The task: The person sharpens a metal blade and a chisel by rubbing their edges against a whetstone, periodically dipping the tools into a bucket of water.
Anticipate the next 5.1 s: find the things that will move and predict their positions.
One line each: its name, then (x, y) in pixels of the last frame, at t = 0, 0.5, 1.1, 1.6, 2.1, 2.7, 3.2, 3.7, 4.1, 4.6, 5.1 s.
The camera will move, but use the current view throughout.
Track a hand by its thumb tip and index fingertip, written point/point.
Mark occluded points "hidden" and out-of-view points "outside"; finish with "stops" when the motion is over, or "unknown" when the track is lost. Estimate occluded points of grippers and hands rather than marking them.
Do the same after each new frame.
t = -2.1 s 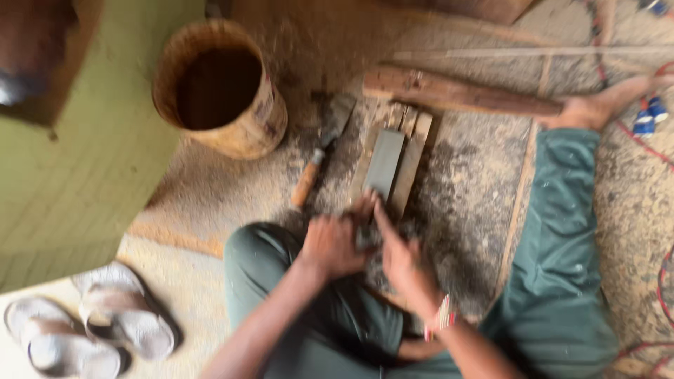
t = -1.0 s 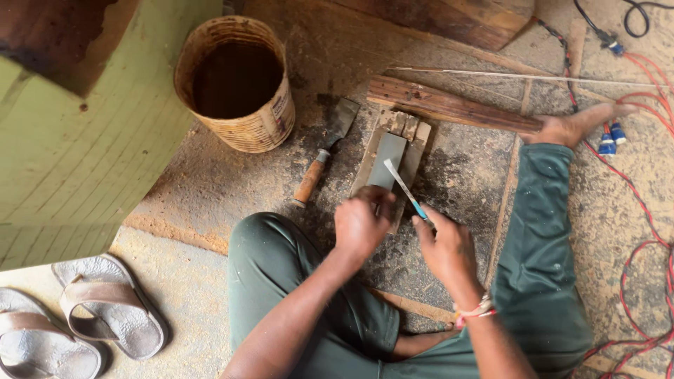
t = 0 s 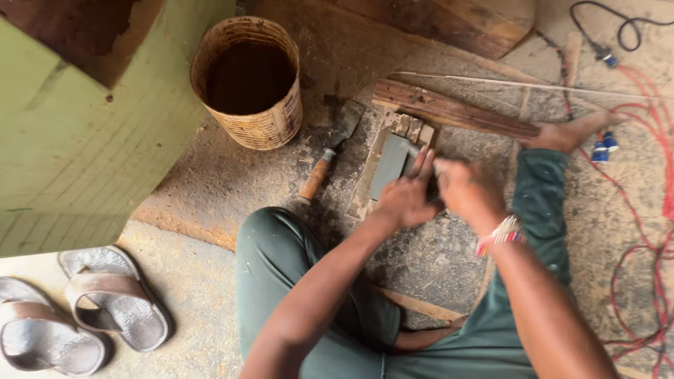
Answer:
narrow chisel with teal band and wooden handle: (440, 172) (435, 168) (419, 209) (425, 212) (425, 207) (416, 210) (429, 195) (430, 176) (415, 219) (424, 233) (410, 246)
left hand: (442, 211)/(429, 145) (434, 208)/(421, 139) (408, 260)/(396, 194) (424, 252)/(406, 194) (422, 234)/(418, 182) (410, 254)/(411, 184) (417, 237)/(421, 173) (433, 213)/(421, 156) (423, 260)/(396, 201) (391, 210)/(383, 197) (383, 211)/(380, 198)
right hand: (437, 171)/(432, 170) (430, 164)/(428, 165) (421, 218)/(410, 199) (428, 223)/(435, 228) (428, 215)/(434, 213) (419, 214)/(413, 198) (432, 204)/(427, 195) (433, 176)/(430, 178) (421, 229)/(417, 223) (422, 240)/(426, 228) (406, 253)/(412, 242)

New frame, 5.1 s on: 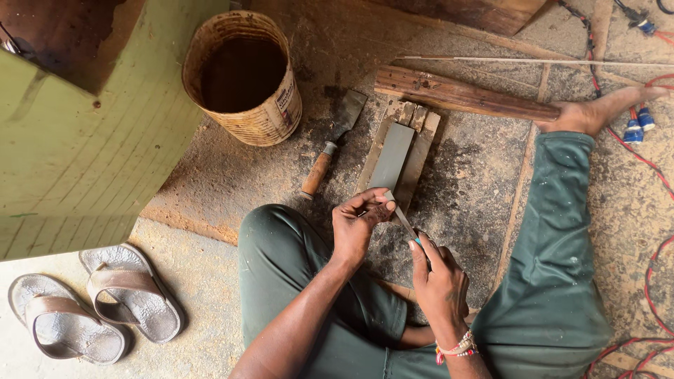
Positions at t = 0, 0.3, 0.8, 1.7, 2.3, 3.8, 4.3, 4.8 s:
narrow chisel with teal band and wooden handle: (417, 240) (414, 243) (412, 243) (418, 229) (407, 228) (416, 179) (420, 174) (426, 178)
left hand: (389, 205)/(386, 192) (383, 204)/(374, 181) (374, 194)/(369, 180) (296, 73)/(307, 59) (380, 214)/(383, 184) (397, 186)/(387, 153) (406, 178)/(401, 139) (415, 176)/(410, 138)
right hand: (413, 248)/(420, 236) (410, 250)/(416, 236) (409, 251)/(415, 236) (415, 235)/(420, 232) (398, 219)/(398, 223) (410, 175)/(402, 143) (420, 171)/(411, 139) (425, 171)/(415, 138)

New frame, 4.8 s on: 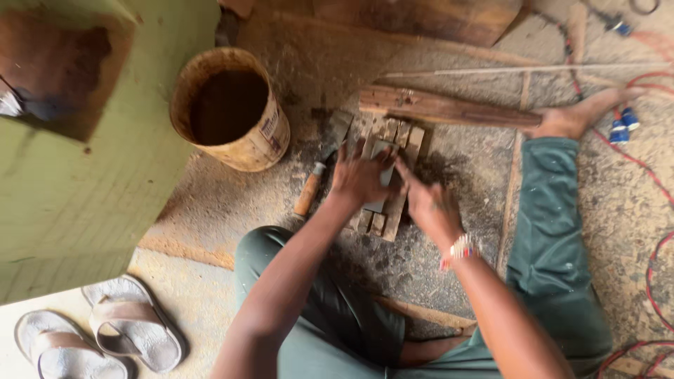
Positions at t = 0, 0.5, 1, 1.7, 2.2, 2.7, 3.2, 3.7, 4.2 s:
narrow chisel with teal band and wooden handle: (415, 193) (407, 188) (407, 187) (425, 203) (431, 180) (432, 164) (427, 163) (427, 157) (415, 213)
left hand: (404, 191)/(397, 153) (396, 188)/(383, 153) (395, 184)/(386, 146) (401, 223)/(398, 188) (420, 214)/(407, 159) (430, 197)/(411, 143) (430, 197)/(409, 146) (427, 183)/(411, 129) (396, 226)/(390, 175)
right hand: (414, 186)/(401, 154) (403, 182)/(388, 154) (402, 178)/(395, 149) (413, 198)/(422, 192) (422, 177)/(429, 186) (426, 159)/(426, 163) (423, 166)/(425, 173) (420, 155)/(420, 151) (410, 194)/(412, 199)

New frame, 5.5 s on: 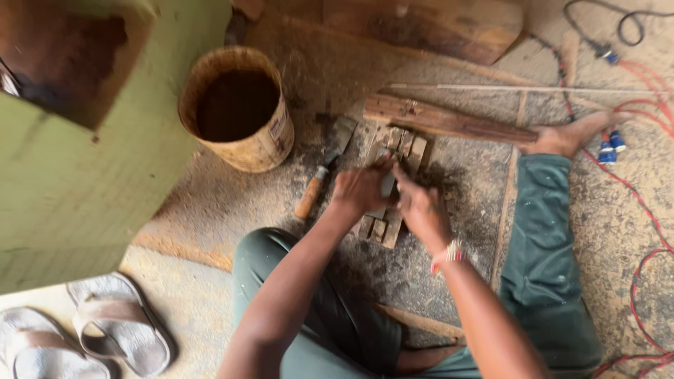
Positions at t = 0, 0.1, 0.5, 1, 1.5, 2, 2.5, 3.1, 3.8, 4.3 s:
narrow chisel with teal band and wooden handle: (408, 193) (411, 189) (403, 196) (426, 240) (456, 286) (447, 291) (451, 294) stops
left hand: (396, 208)/(392, 156) (404, 196)/(398, 148) (391, 209)/(387, 160) (409, 210)/(406, 194) (445, 253)/(441, 221) (434, 247)/(432, 217) (442, 253)/(441, 222) (437, 261)/(448, 229) stops
right hand: (404, 190)/(394, 160) (406, 188)/(393, 160) (401, 195)/(395, 168) (420, 247)/(428, 223) (437, 281)/(451, 262) (430, 288)/(446, 271) stops

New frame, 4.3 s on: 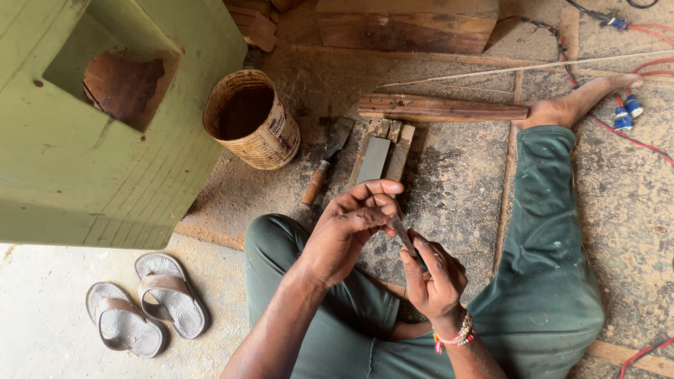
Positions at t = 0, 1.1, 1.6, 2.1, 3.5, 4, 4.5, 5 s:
narrow chisel with teal band and wooden handle: (412, 251) (410, 248) (406, 249) (407, 248) (402, 226) (413, 225) (403, 242) (389, 218)
left hand: (384, 214)/(397, 188) (397, 223)/(380, 179) (384, 216)/(371, 177) (385, 218)/(375, 174) (368, 181)/(374, 174) (401, 213)/(407, 184) (396, 209)/(400, 201) (382, 193)/(380, 185)
right hand: (405, 251)/(416, 235) (404, 248)/(414, 231) (400, 248)/(409, 232) (400, 248)/(409, 232) (396, 225)/(402, 212) (406, 228)/(413, 214) (407, 228)/(404, 221) (590, 326)/(631, 325)

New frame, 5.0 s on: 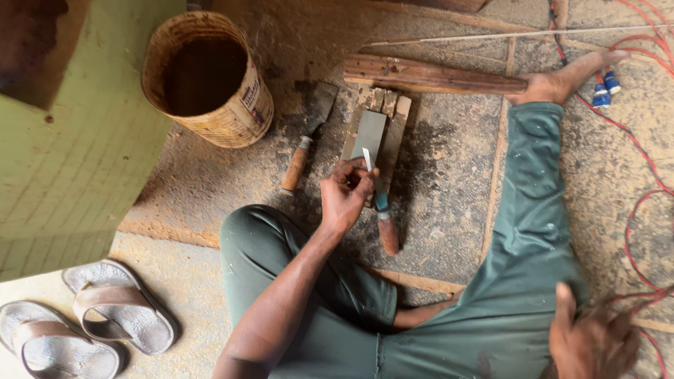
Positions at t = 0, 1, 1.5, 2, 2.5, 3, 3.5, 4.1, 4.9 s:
narrow chisel with teal band and wooden handle: (381, 202) (359, 203) (363, 210) (371, 217) (382, 231) (404, 228) (401, 229) (407, 231) (390, 199)
left hand: (373, 174)/(369, 165) (336, 176)/(333, 177) (340, 186)/(337, 188) (351, 199)/(348, 195) (371, 215)/(366, 218) (384, 193)/(385, 181) (373, 178)/(369, 181) (364, 175)/(371, 182) (376, 204)/(367, 155)
right hand: (562, 295)/(595, 292) (482, 318)/(488, 287) (471, 256)/(486, 226) (464, 248)/(487, 214) (477, 271)/(524, 236) (388, 237)/(405, 239) (392, 240)/(409, 246) (398, 240)/(412, 240) (384, 207)/(399, 191)

